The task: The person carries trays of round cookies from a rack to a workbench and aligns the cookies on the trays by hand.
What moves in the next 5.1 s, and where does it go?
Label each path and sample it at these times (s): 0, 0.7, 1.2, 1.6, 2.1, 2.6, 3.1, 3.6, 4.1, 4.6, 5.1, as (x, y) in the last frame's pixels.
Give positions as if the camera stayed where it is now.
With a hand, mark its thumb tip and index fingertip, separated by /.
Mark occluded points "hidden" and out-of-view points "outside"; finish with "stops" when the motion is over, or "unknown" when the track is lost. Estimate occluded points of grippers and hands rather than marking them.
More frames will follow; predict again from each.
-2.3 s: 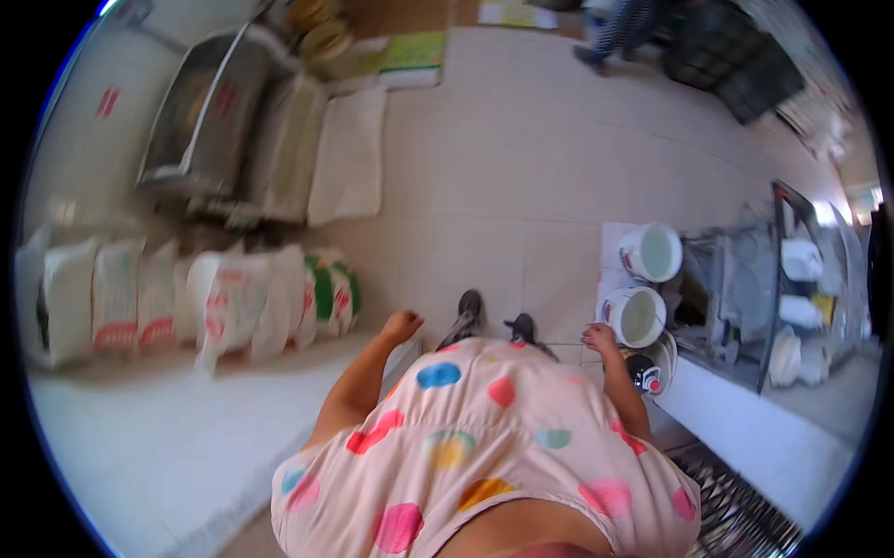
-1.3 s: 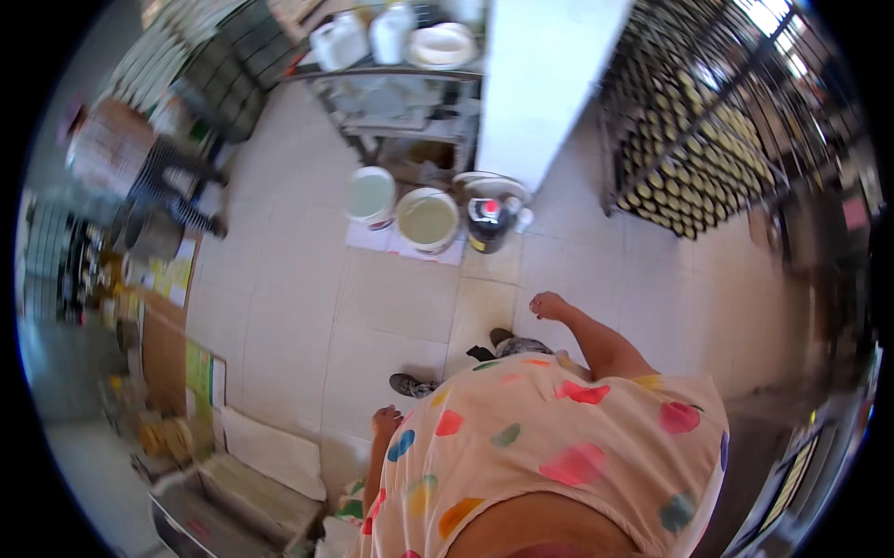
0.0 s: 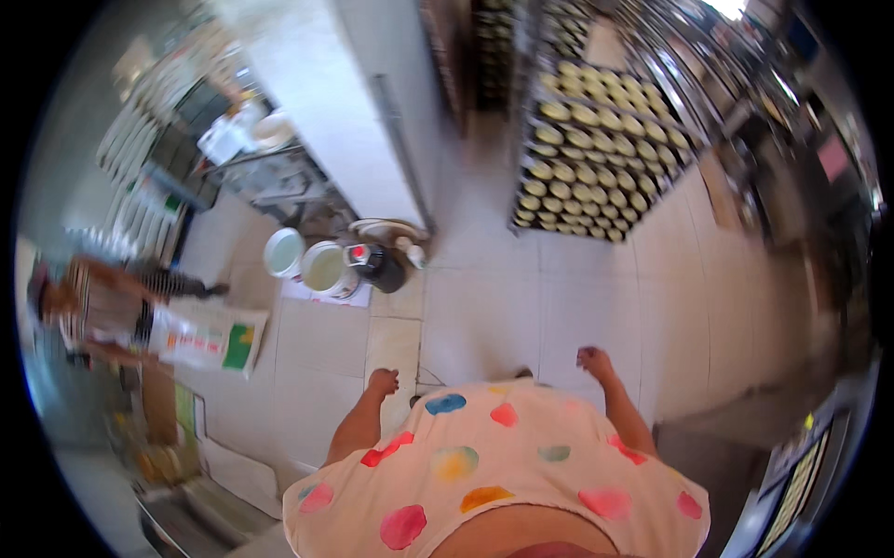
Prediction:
black baking tray of round cookies: (615, 105) (615, 105) (591, 111) (588, 125) (586, 153) (600, 223) (674, 366) (701, 494) (715, 500) (728, 488) (729, 490)
round patterned cookie: hidden (654, 74) (661, 59) (668, 67) (686, 89) (727, 210) (771, 437) outside (748, 556) (761, 537) (765, 533)
left hand: (398, 368)/(399, 377) (572, 135)/(570, 140) (587, 95)/(585, 96) (592, 105)/(591, 106) (582, 77)/(581, 92) (600, 156)/(593, 169) (747, 328)/(732, 323) (775, 475)/(770, 464) (783, 475)/(775, 470) (789, 469)/(782, 460) (792, 478)/(783, 472)
right hand: (580, 354)/(579, 353) (672, 235)/(666, 237) (680, 123)/(677, 124) (685, 132)/(685, 133) (704, 126)/(696, 133) (737, 257)/(722, 279) (740, 484)/(719, 483) outside outside outside outside

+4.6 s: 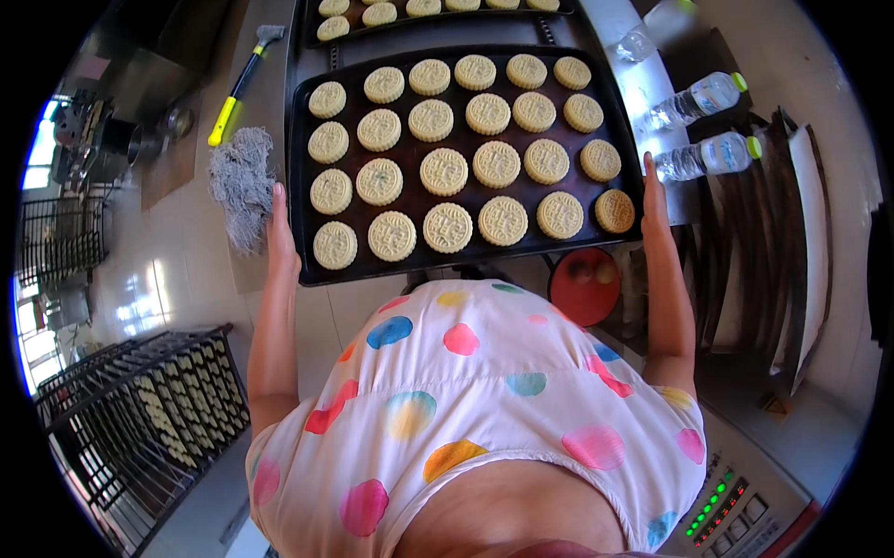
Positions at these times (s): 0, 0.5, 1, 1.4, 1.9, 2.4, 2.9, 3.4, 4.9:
black baking tray of round cookies: (464, 151) (447, 117) (455, 102) (456, 98) (452, 95) (452, 85) (451, 86) (459, 65) (373, 224)
round patterned cookie: (534, 112) (526, 92) (536, 75) (527, 72) (527, 67) (524, 60) (526, 54) (528, 54) hidden
left hand: (278, 191)/(289, 191) (289, 161)/(309, 171) (302, 121)/(324, 131) (296, 167)/(307, 176) (300, 175)/(308, 184) (300, 169)/(308, 177) (296, 170)/(307, 178) (306, 193)/(334, 207) (309, 382)/(322, 380)
right hand: (646, 156)/(639, 172) (637, 138)/(631, 154) (636, 115)/(633, 138) (582, 89)/(598, 73) (521, 82)/(519, 50) (519, 73)/(512, 47) (528, 54)/(532, 33) (599, 154)/(585, 170) (365, 311)/(362, 314)

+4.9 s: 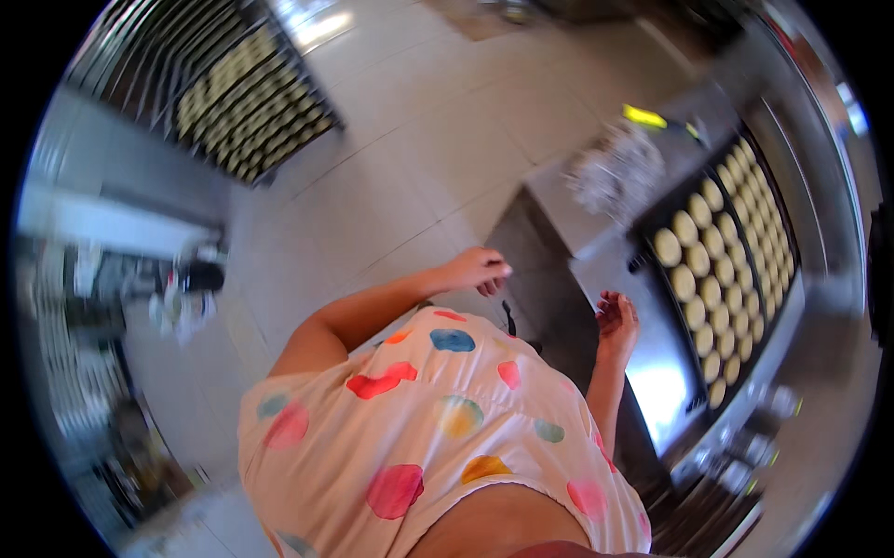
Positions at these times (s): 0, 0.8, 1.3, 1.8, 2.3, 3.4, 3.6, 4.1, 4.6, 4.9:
black baking tray of round cookies: (223, 81) (223, 81) (223, 81) (200, 83) (203, 85) (229, 99) (243, 65) (324, 45) (516, 193) (675, 346)
round patterned cookie: hidden hidden (189, 63) (178, 69) (181, 70) (204, 80) (222, 48) (299, 22) (536, 99) (715, 289)
round patterned cookie: hidden hidden hidden (206, 79) (214, 88) (229, 110) (240, 83) (311, 66) (500, 159) (658, 303)
left hand: (504, 262)/(501, 270) (269, 182)/(280, 187) (213, 168)/(221, 170) (189, 133)/(192, 132) (188, 140)/(190, 141) (182, 170)/(194, 175) (187, 142)/(199, 145) (235, 118)/(249, 121) (325, 119)/(345, 131) (560, 220)/(548, 227)
right hand: (622, 294)/(614, 292) (337, 113)/(334, 120) (284, 75)/(284, 80) (252, 71)/(255, 74) (262, 78)/(262, 78) (304, 61)/(319, 73) (318, 38)/(332, 49) (424, 38)/(438, 62) (643, 332)/(608, 343) (687, 437)/(664, 431)

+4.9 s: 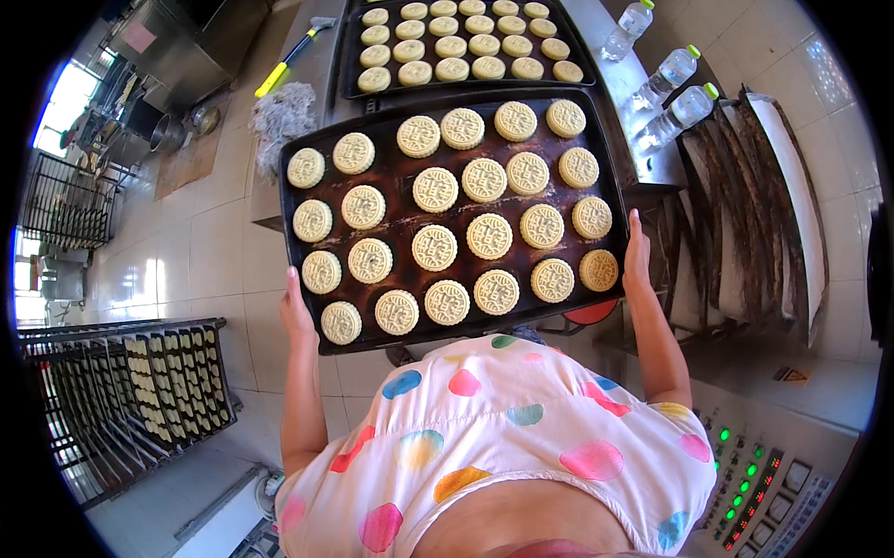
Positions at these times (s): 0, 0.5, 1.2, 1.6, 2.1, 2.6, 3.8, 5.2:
black baking tray of round cookies: (454, 213) (521, 154) (478, 144) (464, 165) (442, 166) (443, 166) (457, 165) (474, 169)
round patterned cookie: (418, 135) (478, 102) (461, 99) (455, 104) (459, 108) (455, 108) (453, 67) (453, 67)
round patterned cookie: (434, 190) (478, 155) (474, 149) (470, 150) (470, 150) (470, 150) (458, 144) (459, 100)
left hand: (290, 271)/(308, 270) (347, 209)/(355, 221) (334, 205)/(352, 215) (337, 228)/(347, 232) (340, 228)/(347, 229) (339, 227)/(345, 230) (338, 218)/(343, 221) (338, 213)/(341, 217)
right hand: (635, 213)/(617, 229) (639, 196)/(631, 209) (628, 190)/(628, 198) (516, 124)/(521, 107) (449, 120)/(457, 92) (447, 122)/(448, 95) (450, 157)/(449, 130) (552, 154)/(560, 138)

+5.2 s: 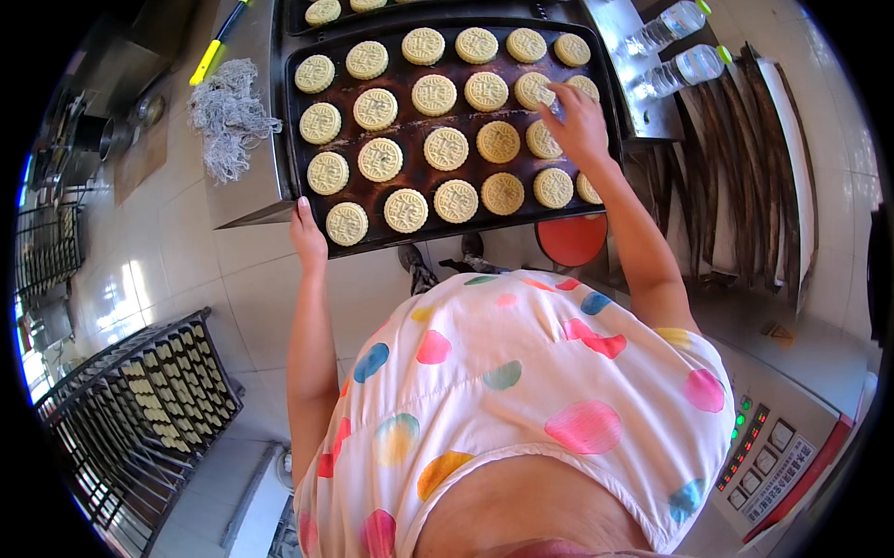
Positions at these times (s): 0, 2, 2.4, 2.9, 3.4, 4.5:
black baking tray of round cookies: (454, 130) (459, 72) (454, 74) (444, 88) (448, 78) (466, 70)
left hand: (302, 200)/(307, 202) (302, 184)/(337, 197) (345, 202)/(363, 208) (340, 202)/(356, 206) (336, 188)/(353, 192) (333, 189)/(352, 195)
right hand: (545, 107)/(553, 88) (615, 149)/(608, 161) (594, 168)/(587, 184) (594, 157)/(584, 165) (593, 144)/(588, 151) (591, 135)/(588, 144)

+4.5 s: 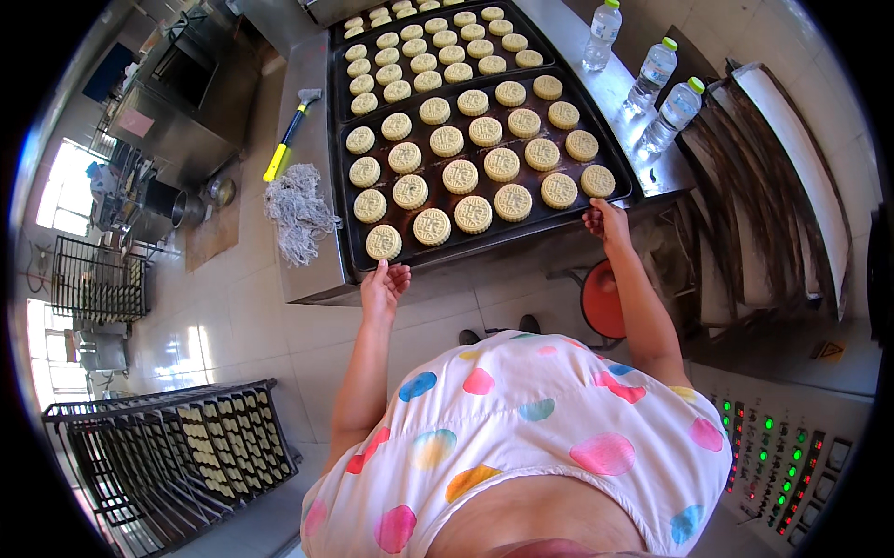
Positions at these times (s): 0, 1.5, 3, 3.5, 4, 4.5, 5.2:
black baking tray of round cookies: (472, 160) (454, 173) stops
left hand: (381, 260)/(397, 266) (310, 287)/(323, 308) (312, 303)/(322, 323) (294, 306)/(306, 327) (314, 301)/(326, 319) (321, 304)/(334, 321) (307, 299)/(320, 317)
right hand: (593, 199)/(593, 208) (688, 185)/(686, 203) (688, 214)/(695, 194) (671, 200)/(670, 226) (706, 201)/(696, 224) (710, 198)/(705, 222) (683, 212)/(700, 211)

